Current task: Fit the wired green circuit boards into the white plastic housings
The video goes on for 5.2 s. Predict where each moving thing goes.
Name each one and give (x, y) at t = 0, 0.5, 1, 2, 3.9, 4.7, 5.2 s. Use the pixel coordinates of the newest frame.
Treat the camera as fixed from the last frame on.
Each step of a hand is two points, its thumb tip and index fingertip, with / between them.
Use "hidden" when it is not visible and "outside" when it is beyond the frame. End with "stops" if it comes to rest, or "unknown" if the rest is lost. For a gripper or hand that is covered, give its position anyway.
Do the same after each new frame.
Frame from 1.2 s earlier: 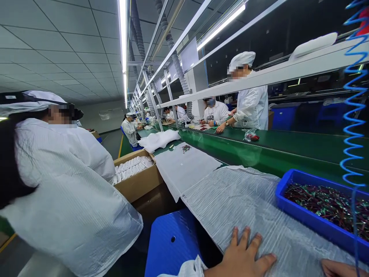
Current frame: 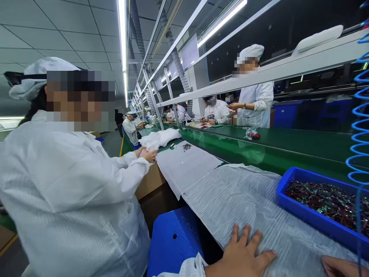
white plastic housing: hidden hidden (227, 197) (323, 262) outside stops
white plastic housing: hidden hidden hidden hidden hidden (287, 223) (292, 252)
left hand: outside/(279, 252) (262, 255)/(258, 229) (229, 193)/(228, 185) (245, 192)/(243, 184) (215, 174)/(213, 170) (226, 171)/(224, 170) (297, 258)/(296, 252)

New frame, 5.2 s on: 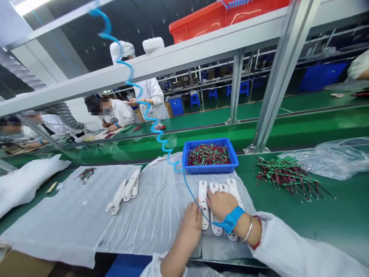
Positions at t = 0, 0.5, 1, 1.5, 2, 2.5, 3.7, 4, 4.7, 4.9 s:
white plastic housing: (203, 205) (200, 212) stops
white plastic housing: hidden hidden (122, 182) (140, 183) (177, 190) (196, 205) (185, 203) (204, 188) (197, 206) (181, 206)
white plastic housing: hidden hidden hidden hidden (129, 174) (148, 252) (140, 248) (143, 244) (144, 233) (149, 224)
left hand: (206, 206)/(205, 202) (129, 187)/(125, 185) (116, 194)/(113, 191) (141, 181)/(140, 174) (140, 174)/(138, 169) (165, 204)/(169, 194) (175, 211)/(175, 199) (177, 210)/(170, 200) (177, 212)/(170, 199) (175, 207)/(169, 195)
right hand: (208, 198)/(208, 194) (171, 182)/(174, 179) (128, 187)/(122, 183) (154, 191)/(155, 187) (188, 201)/(181, 186) (202, 213)/(199, 189) (195, 225)/(184, 201) (207, 195)/(200, 183) (201, 214)/(192, 197) (190, 213)/(187, 204)

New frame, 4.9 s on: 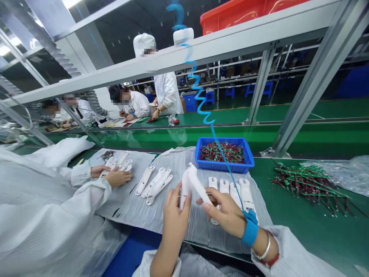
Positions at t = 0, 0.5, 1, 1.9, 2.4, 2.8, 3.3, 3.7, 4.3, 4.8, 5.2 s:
white plastic housing: (200, 189) (223, 186) (211, 182) (203, 194) (202, 201) stops
white plastic housing: (186, 189) (188, 193) (189, 196) (193, 194) (191, 197) stops
white plastic housing: hidden hidden hidden hidden (160, 179) (159, 178) (186, 176) (184, 190) (186, 194) stops
white plastic housing: hidden hidden hidden hidden (159, 189) (154, 191) (156, 196) (172, 194) (175, 193) stops
white plastic housing: hidden hidden hidden hidden hidden hidden hidden (152, 182) (158, 176) (166, 187) (166, 191)
left hand: (188, 193)/(183, 182) (191, 201)/(186, 187) (192, 203)/(189, 192) (195, 194)/(191, 188) (156, 194)/(151, 186) (150, 197)/(144, 194) (143, 177)/(145, 177) (174, 170)/(175, 170) (165, 181)/(164, 175) (169, 189)/(167, 185) (153, 176)/(150, 172)
right hand: (204, 200)/(200, 192) (219, 203)/(207, 182) (208, 213)/(198, 188) (196, 196)/(198, 191) (173, 180)/(171, 181) (169, 175)/(165, 176) (188, 184)/(185, 179) (179, 202)/(178, 203) (188, 201)/(188, 192) (191, 191)/(190, 185) (217, 186)/(214, 181)

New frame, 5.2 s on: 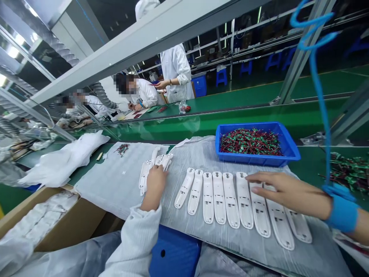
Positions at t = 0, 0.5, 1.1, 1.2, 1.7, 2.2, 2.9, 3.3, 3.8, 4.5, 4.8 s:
white plastic housing: (278, 217) (278, 217) (278, 217) (276, 211) (276, 197) (288, 233) (297, 223) hidden hidden (274, 164) (315, 185)
white plastic housing: (160, 164) (176, 180) (177, 180) (177, 180) (177, 180) (177, 180) (177, 180) (177, 180) (177, 180) hidden hidden
wired green circuit board: hidden hidden hidden hidden (269, 130) (319, 154) (299, 163) (301, 163) (365, 170) outside outside
left hand: (169, 171)/(165, 167) (175, 184)/(173, 181) (286, 190)/(276, 177) (288, 192)/(280, 181) (272, 157)/(261, 159) (304, 197)/(273, 178) (318, 205)/(308, 196) outside unknown

